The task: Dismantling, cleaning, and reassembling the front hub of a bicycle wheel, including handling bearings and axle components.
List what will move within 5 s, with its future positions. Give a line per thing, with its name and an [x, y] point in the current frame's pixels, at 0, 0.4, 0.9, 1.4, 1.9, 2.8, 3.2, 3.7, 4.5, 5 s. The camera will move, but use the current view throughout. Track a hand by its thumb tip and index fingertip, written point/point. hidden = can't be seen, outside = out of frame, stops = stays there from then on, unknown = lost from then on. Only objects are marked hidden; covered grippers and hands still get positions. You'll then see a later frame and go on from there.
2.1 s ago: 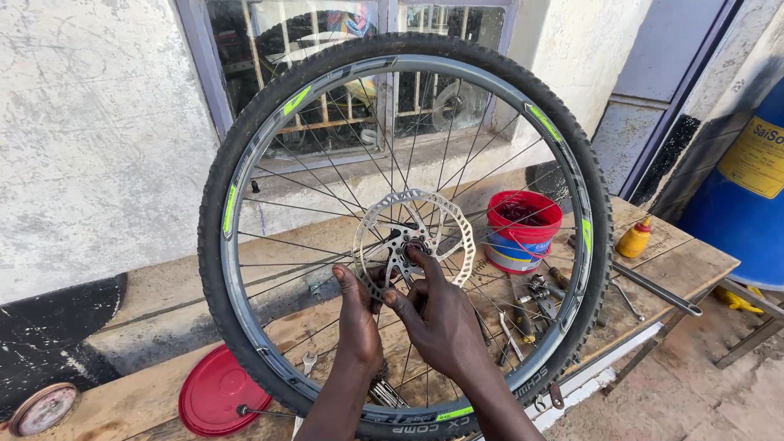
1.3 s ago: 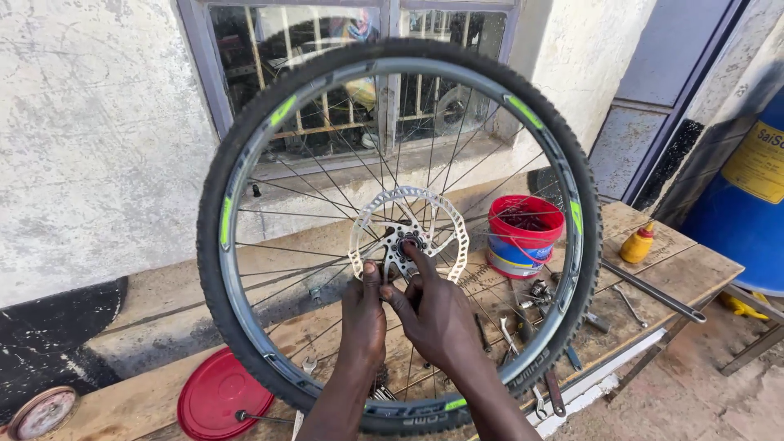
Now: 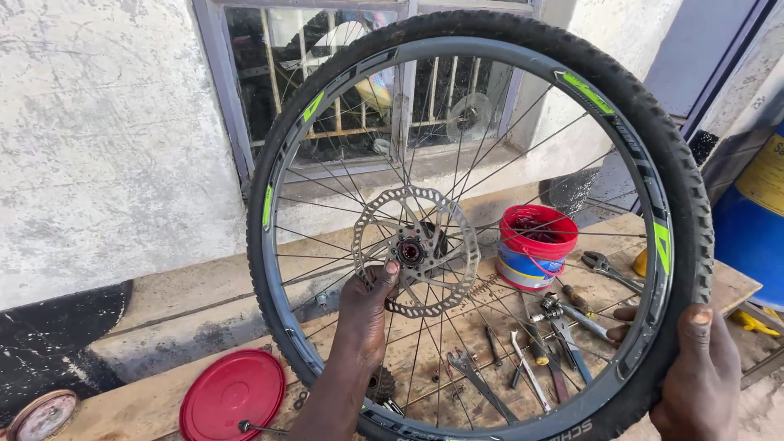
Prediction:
bicycle wheel with disc rotor: [435, 243] [440, 247] [452, 252] [462, 248] [449, 249] [431, 243] [428, 245] [469, 260] [478, 263] [495, 267]
left hand: [397, 264]/[397, 279] [412, 261]/[424, 257] [407, 278]/[417, 289] [433, 296]/[439, 304] [422, 303]/[443, 321] [403, 285]/[412, 274] [414, 293]/[419, 285] [442, 307]/[429, 289] [453, 309]/[439, 300] [491, 330]/[466, 294]
right hand: [699, 302]/[656, 300] [687, 314]/[637, 319] [608, 312]/[631, 274] [431, 321]/[459, 262] [418, 305]/[442, 251] [484, 308]/[487, 275] [458, 341]/[552, 249] [480, 372]/[610, 298] [495, 385]/[626, 311] [537, 399]/[651, 331]

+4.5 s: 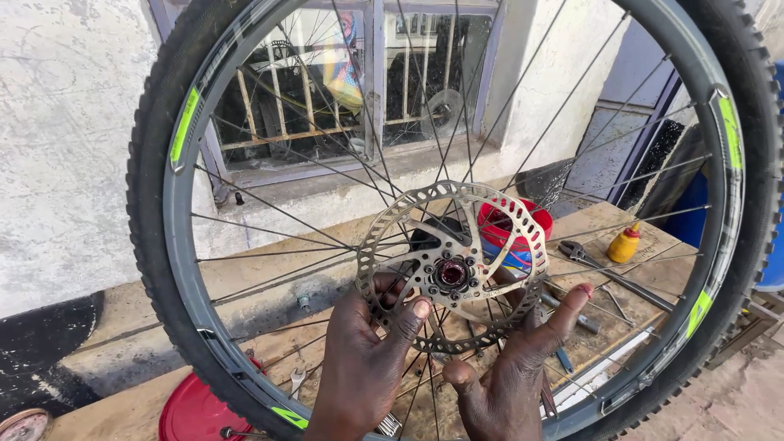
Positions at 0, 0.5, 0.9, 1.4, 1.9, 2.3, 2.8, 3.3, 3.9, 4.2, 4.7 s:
bicycle wheel with disc rotor: [443, 255] [459, 255] [461, 256] [447, 271] [471, 284] [492, 266] [444, 243] [389, 199] [352, 201] [351, 209] [351, 209]
left hand: [422, 301]/[410, 294] [454, 318]/[433, 285] [456, 315]/[442, 282] [420, 284]/[424, 299] [391, 272]/[423, 301] [417, 254]/[448, 261] [407, 241]/[409, 217] [315, 138]/[292, 135] [292, 150]/[250, 108] [358, 248]/[340, 193] [386, 269]/[359, 221]
right hand: [459, 372]/[583, 293] [497, 382]/[607, 311] [503, 384]/[597, 311] [507, 364]/[608, 270] [739, 368]/[680, 346] [649, 367]/[723, 271] [480, 189]/[560, 160] [555, 245]/[535, 247] [495, 341]/[500, 327] [486, 363]/[488, 357] [478, 400]/[484, 389]

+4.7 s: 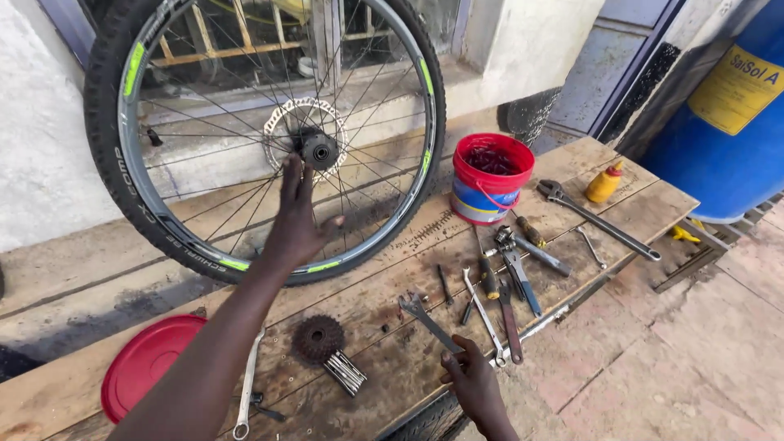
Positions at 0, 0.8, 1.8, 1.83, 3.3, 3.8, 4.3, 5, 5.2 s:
short black axle piece: [467, 311] [467, 311] [467, 311] [467, 311] [467, 311] [467, 311] [445, 313] [409, 316] [402, 313]
left hand: [343, 219]/[307, 162] [412, 351]/[410, 335] [445, 309]/[441, 334] [447, 309]/[442, 321] [366, 328]/[366, 321] [359, 352]/[342, 342] [345, 364]/[325, 351] [363, 386]/[367, 363] [369, 385]/[370, 362]
right hand: [445, 352]/[451, 338] [466, 332]/[474, 314] [484, 342]/[490, 330] [484, 343]/[490, 331] [424, 339]/[436, 315] [415, 347]/[428, 321] [469, 306]/[485, 294] [416, 315]/[427, 289] [409, 310]/[414, 284]

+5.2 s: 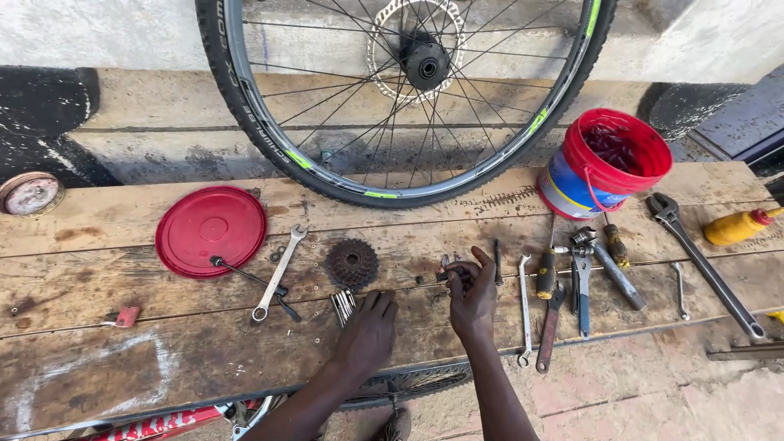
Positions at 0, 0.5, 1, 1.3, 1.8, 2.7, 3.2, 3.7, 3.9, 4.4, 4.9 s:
short black axle piece: [448, 276] [445, 279] [444, 281] [447, 279] [439, 280] [433, 285] [535, 308] [502, 313] stops
left hand: [387, 326]/[395, 305] [381, 325]/[402, 306] [395, 317]/[401, 307] [386, 298]/[396, 290] [387, 289]/[389, 286] [402, 296]/[389, 284] [391, 298]/[387, 303] [397, 264]/[390, 265] [418, 239]/[415, 253] [444, 287]/[436, 274] [437, 275]/[424, 249]
right hand: [456, 275]/[472, 251] [456, 276]/[467, 261] [453, 281]/[469, 275] [460, 280]/[475, 274] [453, 277]/[471, 260] [450, 282]/[467, 269] [538, 307]/[569, 310] [514, 334]/[546, 317] [519, 343]/[544, 330] [523, 345]/[544, 332] [530, 347]/[550, 336]

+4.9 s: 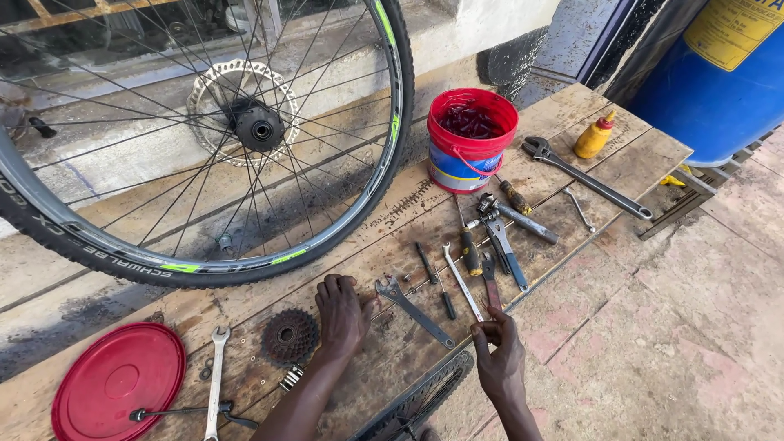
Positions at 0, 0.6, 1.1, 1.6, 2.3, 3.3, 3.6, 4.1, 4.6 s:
small dark axle nut: [361, 317] [361, 317] [361, 317] [359, 316] hidden [385, 340] [387, 339] [386, 339] [389, 323]
left hand: [375, 303]/[351, 285] [343, 301]/[346, 291] [335, 297]/[340, 307] [332, 304]/[356, 300] [390, 344]/[383, 336] [380, 344]/[379, 335] [380, 348]/[378, 339] [386, 348]/[377, 334] [390, 325]/[380, 319]
right hand: [476, 330]/[489, 309] [463, 332]/[473, 310] [465, 340]/[474, 318] [465, 344]/[475, 325] [445, 355]/[452, 334] [390, 349]/[390, 332] [389, 349]/[388, 333] [392, 356]/[391, 324] [392, 336]/[404, 303]

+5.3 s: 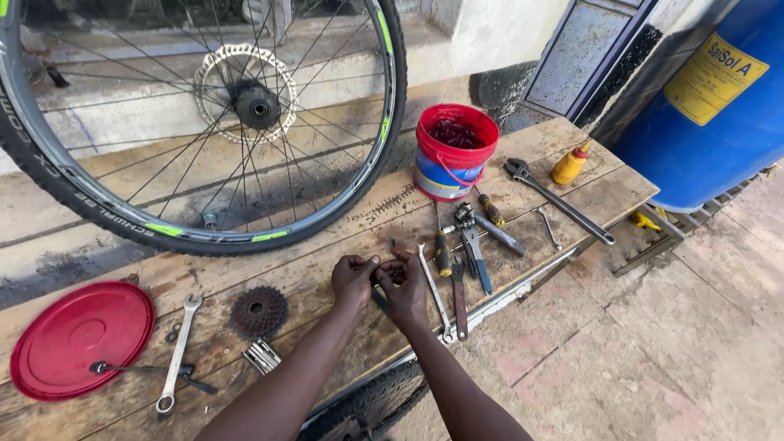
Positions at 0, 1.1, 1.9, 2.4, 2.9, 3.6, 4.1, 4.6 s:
bicycle wheel with disc rotor: [245, 100] [245, 100] [245, 100] [245, 100] [243, 96] [242, 104] [260, 111] [291, 143]
left hand: [363, 258]/[358, 263] [380, 293]/[381, 301] [426, 141]/[414, 120] [438, 139]/[428, 122] [276, 141]/[262, 80] [249, 145]/[226, 95] [255, 135]/[249, 102] [292, 175]/[283, 136]
right hand: [381, 272]/[396, 249] [454, 150]/[456, 139] [437, 128]/[424, 124] [446, 131]/[427, 125] [346, 159]/[335, 126] [276, 147]/[263, 113] [286, 160]/[288, 117] [324, 194]/[327, 159]

